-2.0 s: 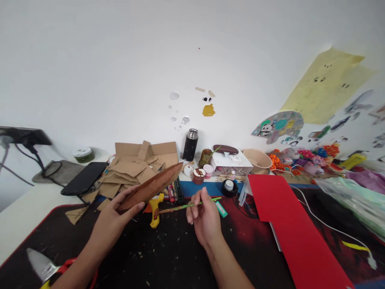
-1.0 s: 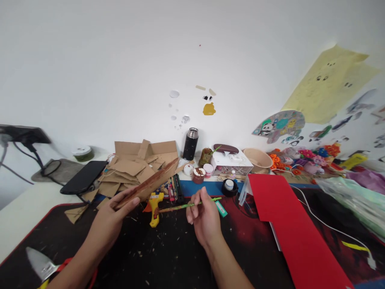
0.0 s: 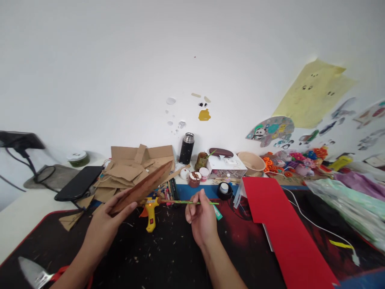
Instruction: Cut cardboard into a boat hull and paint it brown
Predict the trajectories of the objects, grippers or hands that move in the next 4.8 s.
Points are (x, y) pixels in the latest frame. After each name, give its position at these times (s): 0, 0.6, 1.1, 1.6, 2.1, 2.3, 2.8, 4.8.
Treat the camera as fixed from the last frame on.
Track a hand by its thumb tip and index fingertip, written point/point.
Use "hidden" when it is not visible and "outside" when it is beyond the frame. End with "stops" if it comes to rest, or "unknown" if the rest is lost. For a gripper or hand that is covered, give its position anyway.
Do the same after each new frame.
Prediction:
brown cardboard boat hull: (143, 187) (131, 180) (100, 175) (138, 168) (148, 164) (150, 163) (148, 163) (146, 161)
green-handled paintbrush: (185, 202) (188, 217) (185, 220) (185, 221) (185, 223) (184, 223) (183, 223) (208, 167)
left hand: (138, 200)/(133, 190) (125, 190)/(120, 180) (100, 183)/(93, 176) (129, 175)/(126, 163) (132, 168)/(133, 156) (135, 166)/(136, 154) (134, 164)/(134, 155) unknown
right hand: (202, 189)/(195, 202) (206, 203)/(199, 217) (202, 204)/(195, 219) (200, 205)/(194, 221) (198, 206)/(192, 221) (199, 205)/(192, 221) (198, 206)/(190, 222) (210, 155)/(209, 165)

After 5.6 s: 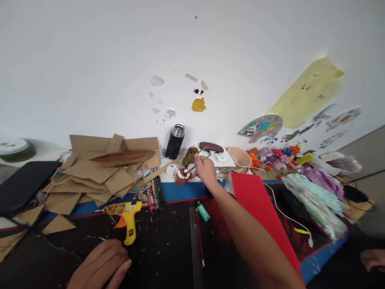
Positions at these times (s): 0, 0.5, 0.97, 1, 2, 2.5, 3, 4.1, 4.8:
green-handled paintbrush: (194, 167) (197, 165) (197, 178) stops
yellow hot glue gun: (129, 219) (129, 219) (129, 219) (129, 219) (129, 219) (129, 219) (129, 219) (137, 229) (147, 230)
metal ruler: (196, 245) (196, 245) (196, 245) (196, 245) (198, 240) (199, 199) (210, 220) stops
red pencil: (200, 238) (200, 238) (200, 238) (200, 238) (204, 233) hidden hidden (213, 217) (213, 217)
green lighter: (203, 212) (203, 212) (203, 212) (203, 212) (205, 207) (206, 197) (208, 201) stops
right hand: (194, 153)/(195, 165) (196, 152)/(199, 161) (201, 172)/(198, 176) (201, 174)/(199, 177) (196, 227)/(199, 222) (206, 211)/(204, 206) (204, 215)/(201, 217) (140, 246)/(139, 244) (143, 230)/(153, 241)

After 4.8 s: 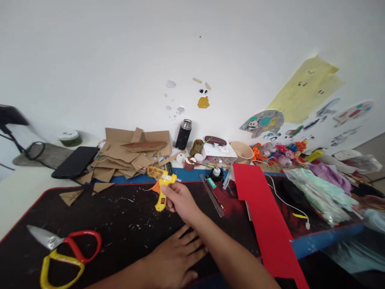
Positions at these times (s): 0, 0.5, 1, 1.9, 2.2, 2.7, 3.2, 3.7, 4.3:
yellow hot glue gun: (164, 189) (170, 186) (163, 192) (170, 191) (173, 191) (168, 196) (164, 199) (161, 202) (161, 202)
small pink lighter: (164, 176) (164, 176) (164, 176) (164, 176) (164, 176) (164, 176) (164, 176) (164, 176) (157, 173)
left hand: (194, 275)/(209, 250) (153, 205)/(150, 188) (166, 209)/(171, 202) (148, 211)/(148, 191) (151, 221)/(147, 208) (158, 219)/(156, 224) (161, 225)/(161, 230) (146, 178)/(146, 180) (154, 174)/(153, 175)
right hand: (162, 184)/(168, 198) (171, 182)/(171, 195) (163, 187)/(164, 200) (171, 187)/(173, 203) (173, 187)/(176, 202) (163, 194)/(170, 207) (157, 200)/(167, 212) (172, 198)/(176, 210) (173, 200)/(176, 211)

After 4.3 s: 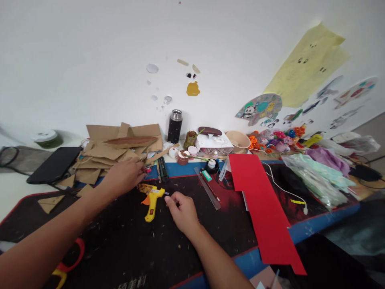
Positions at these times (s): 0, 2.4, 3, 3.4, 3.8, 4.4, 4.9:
yellow hot glue gun: (153, 201) (153, 201) (151, 199) (137, 195) stops
small pink lighter: (147, 170) (187, 171) stops
right hand: (166, 197)/(169, 208) (167, 199)/(170, 209) (157, 205)/(155, 207) (153, 191)/(151, 196) (161, 183)/(159, 188) (161, 187)/(158, 192) (171, 179)/(166, 184)

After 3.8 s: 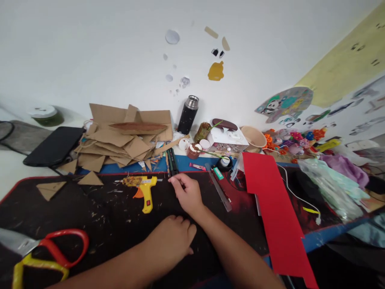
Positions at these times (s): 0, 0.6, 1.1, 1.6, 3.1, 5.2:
yellow hot glue gun: (146, 190) (146, 190) (146, 190) (146, 190) (144, 193) (134, 201)
left hand: (188, 254)/(188, 233) (186, 249)/(188, 235) (181, 213)/(178, 216) (161, 164)/(159, 166) (129, 169)/(126, 182) (49, 146)/(66, 163)
right hand: (172, 179)/(168, 183) (171, 183)/(167, 188) (182, 176)/(176, 179) (182, 177)/(176, 181) (138, 215)/(140, 202) (137, 167)/(141, 164)

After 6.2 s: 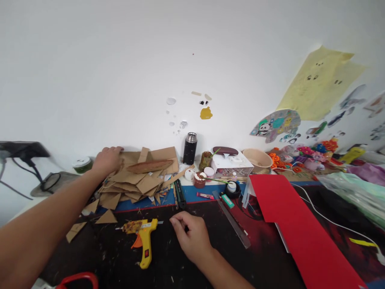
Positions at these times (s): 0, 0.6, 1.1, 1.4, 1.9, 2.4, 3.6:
large stained cardboard sheet: (145, 155) (145, 153) (143, 151) (142, 152) (142, 146) (134, 136) (155, 202)
thin pale stick: hidden hidden (104, 169) (101, 163) (97, 152) (91, 139) (98, 188)
right hand: (173, 219)/(170, 226) (172, 221)/(169, 226) (170, 224)/(167, 229) (169, 226)/(166, 230) (167, 229)/(165, 233) (166, 229)/(165, 233) (185, 209)/(178, 210)

